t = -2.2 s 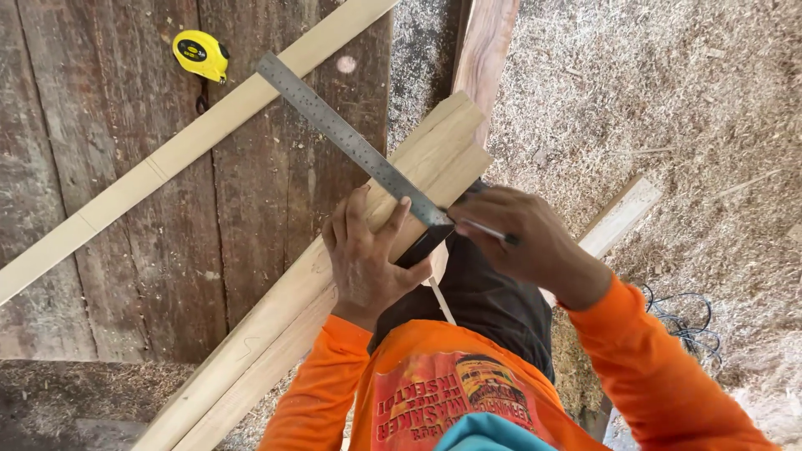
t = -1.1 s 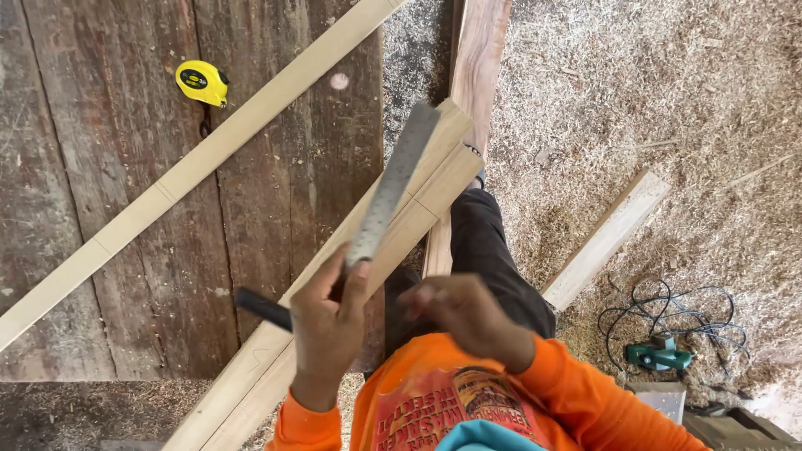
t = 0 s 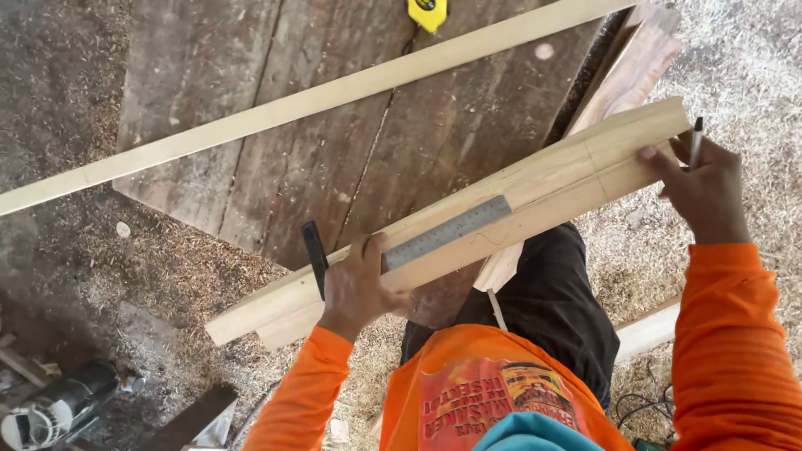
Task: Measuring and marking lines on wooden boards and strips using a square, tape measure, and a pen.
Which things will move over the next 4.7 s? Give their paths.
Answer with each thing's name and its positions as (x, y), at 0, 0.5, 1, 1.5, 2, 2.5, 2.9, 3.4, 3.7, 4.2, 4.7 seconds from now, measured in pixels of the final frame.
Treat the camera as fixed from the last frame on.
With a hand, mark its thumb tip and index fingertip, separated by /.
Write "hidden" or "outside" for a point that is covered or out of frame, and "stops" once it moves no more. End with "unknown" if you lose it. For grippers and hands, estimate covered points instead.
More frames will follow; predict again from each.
metal try square with black handle: (407, 253) (327, 210) (328, 217) (438, 209) (460, 201) stops
white pen with black ends: (695, 143) (616, 180) (646, 179) (694, 227) (632, 224) (618, 222) (615, 220) (612, 221) stops
shorter pale wooden board: (474, 248) (377, 236) (381, 230) stops
longer pale wooden board: (445, 213) (372, 205) (349, 206) (396, 187) stops
left hand: (407, 291)/(377, 236) (334, 264)/(309, 196) (338, 251)/(308, 189) (434, 219)/(424, 200) (452, 215)/(442, 192) stops
right hand: (646, 153)/(663, 138) (570, 180)/(592, 168) (605, 173)/(625, 158) (739, 214)/(647, 206) (619, 197)/(598, 186) (596, 197)/(596, 187) (593, 196)/(595, 183) (591, 197)/(592, 186) stops

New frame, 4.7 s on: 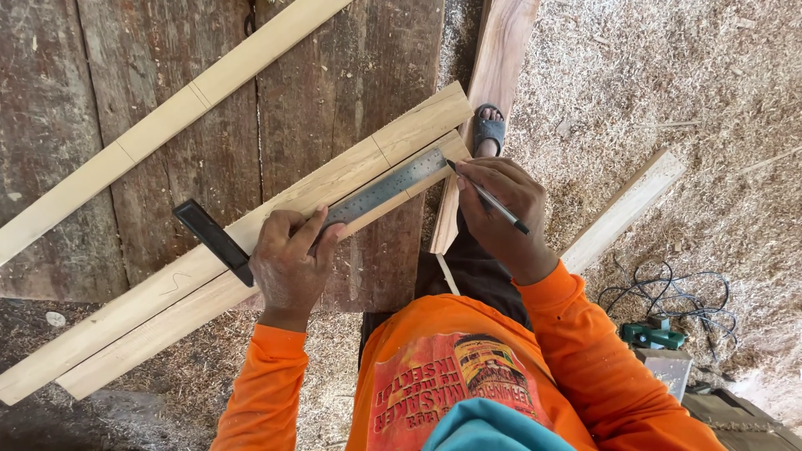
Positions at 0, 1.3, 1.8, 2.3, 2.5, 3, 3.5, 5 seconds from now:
metal try square with black handle: (348, 208) (364, 129) (393, 121) (394, 116) (392, 115) (390, 114) (393, 114) (217, 252)
white pen with black ends: (489, 197) (470, 222) (481, 187) (477, 187) (476, 186) (474, 187) (463, 151) (337, 327)
shorter pale wooden board: (242, 289) (242, 289) (280, 273) stops
left hand: (345, 227)/(323, 208) (388, 149)/(387, 164) (442, 238)/(414, 155) (427, 222)/(416, 166) (427, 221)/(416, 165) (427, 222)/(414, 165) (434, 226)/(414, 168) (315, 342)/(283, 320)
right hand: (463, 176)/(461, 166) (433, 239)/(428, 235) (441, 204)/(439, 203) (442, 201)/(439, 202) (442, 199)/(440, 204) (447, 195)/(442, 203) (442, 144)/(440, 129) (308, 334)/(321, 329)

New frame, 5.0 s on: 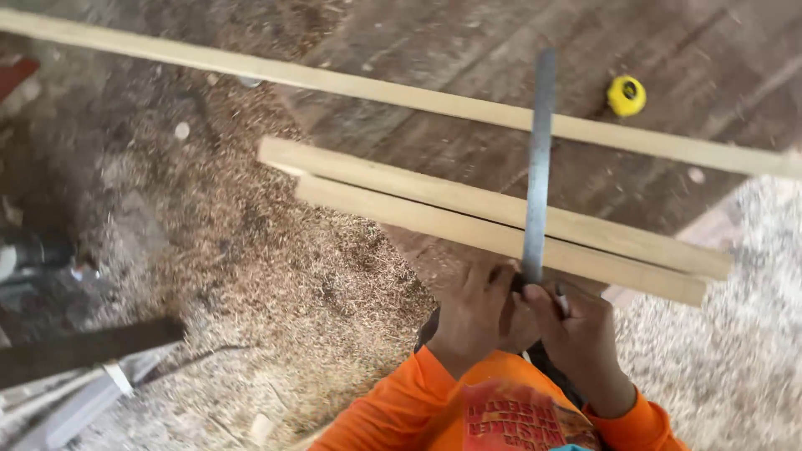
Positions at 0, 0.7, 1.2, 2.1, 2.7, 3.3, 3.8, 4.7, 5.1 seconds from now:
metal try square with black handle: (538, 200) (350, 199) (325, 207) (313, 238) (307, 249) (297, 185) (312, 211) (377, 235) (278, 194)
white pen with black ends: (561, 301) (466, 271) (333, 203) (282, 204) (271, 217) (272, 238) (284, 140) (358, 301) (443, 249)
left hand: (516, 298)/(516, 268) (364, 258)/(369, 258) (338, 266)/(346, 265) (324, 276)/(333, 277) (316, 279)/(325, 280) (316, 279)/(325, 280) (324, 278)/(331, 275) (356, 270)/(376, 270) (266, 205)/(273, 195)
right hand: (536, 289)/(532, 294) (445, 250)/(443, 265) (315, 217)/(320, 205) (273, 226)/(283, 224) (262, 241)/(273, 240) (264, 267)/(276, 260) (269, 171)/(298, 172) (350, 305)/(354, 309) (411, 260)/(407, 260)

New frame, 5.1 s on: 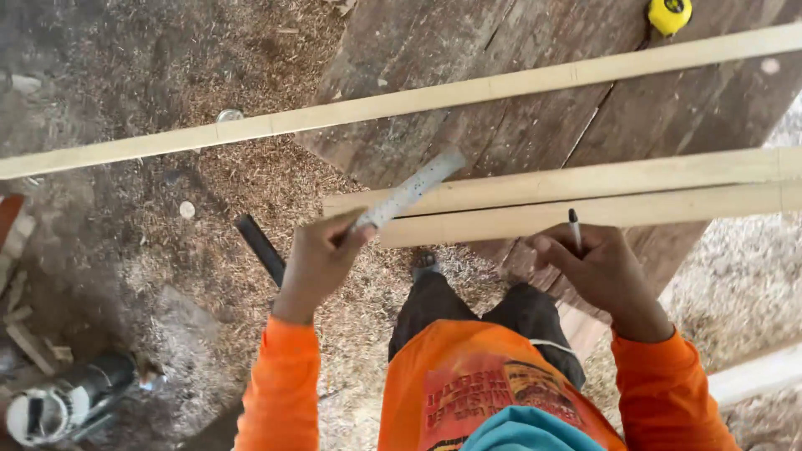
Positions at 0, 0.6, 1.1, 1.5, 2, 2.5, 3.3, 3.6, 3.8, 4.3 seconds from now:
metal try square with black handle: (373, 218) (358, 212) (353, 214) (360, 212) stops
white pen with black ends: (575, 231) (621, 255) (586, 247) (489, 220) (444, 219) (443, 217) (500, 227) (445, 220) stops
left hand: (368, 234)/(366, 220) (347, 221)/(350, 204) stops
right hand: (540, 250)/(532, 249) (599, 251)/(563, 262) (570, 226)/(536, 227) (456, 214)/(455, 212) (413, 218)/(415, 214) (414, 215)/(417, 212) (495, 205)/(460, 221) (418, 214)/(418, 212) stops

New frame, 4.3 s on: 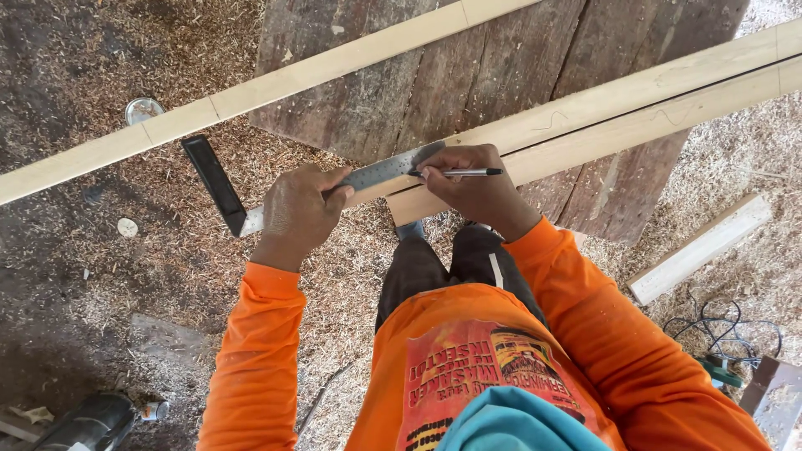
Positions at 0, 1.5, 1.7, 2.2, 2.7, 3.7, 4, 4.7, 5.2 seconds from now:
metal try square with black handle: (357, 180) (423, 196) (404, 191) (381, 179) (381, 196) (359, 166) (357, 171) (392, 203) (558, 275)
white pen with black ends: (456, 173) (461, 67) (436, 76) (458, 139) (458, 132) (356, 234) (352, 256) (375, 158) (607, 292)
left hand: (350, 191)/(349, 170) (439, 284)/(445, 278) (423, 266)/(431, 262) (417, 249)/(421, 249) (416, 260)/(420, 258) (409, 266)/(416, 263) (407, 265)/(415, 264) (421, 274)/(426, 269) (531, 284)/(526, 256)
right hand: (425, 173)/(424, 170) (398, 72)/(404, 81) (375, 89)/(382, 93) (411, 145)/(414, 150) (432, 118)/(412, 130) (348, 268)/(356, 255) (355, 297)/(363, 278) (383, 191)/(399, 193) (593, 296)/(610, 278)

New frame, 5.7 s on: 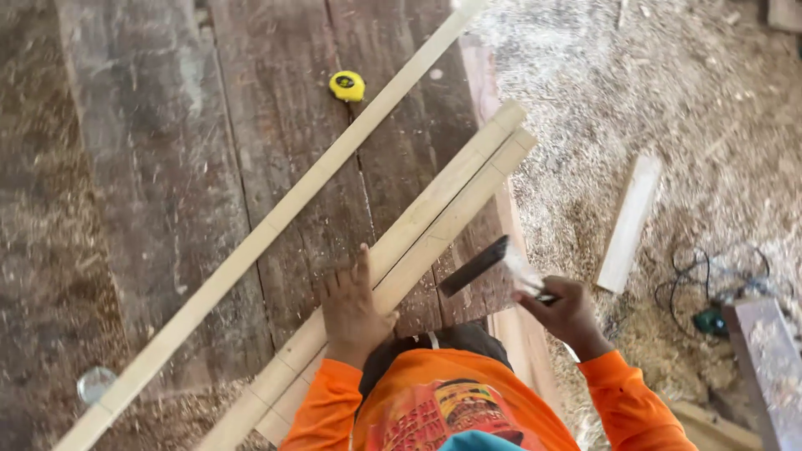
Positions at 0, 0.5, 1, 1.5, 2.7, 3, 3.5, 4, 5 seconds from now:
metal try square with black handle: (516, 266) (543, 277) (517, 246) (435, 199) (426, 166) (426, 164) (433, 168) (453, 158) (445, 143)
white pen with black ends: (539, 296) (552, 314) (540, 281) hidden (456, 173) (456, 171) (489, 207) (502, 169) (475, 150)
shorter pale wooden board: (399, 283) (403, 252) (390, 257) (350, 254) stops
longer pale wooden board: (380, 259) (325, 235) stops
left hand: (400, 313)/(360, 243) (361, 295)/(340, 237) (381, 254)/(361, 207) (403, 171)/(397, 152) (424, 176)/(405, 141) (425, 175)/(405, 137) (428, 174)/(405, 135) (446, 161)/(427, 122) (446, 158)/(426, 118)
right hand: (514, 297)/(545, 304) (532, 303)/(557, 333) (530, 269)/(532, 292) (495, 209)/(484, 208) (440, 170)/(436, 158) (440, 169)/(434, 156) (470, 204)/(464, 195) (487, 161)/(480, 158) (458, 147)/(453, 138)

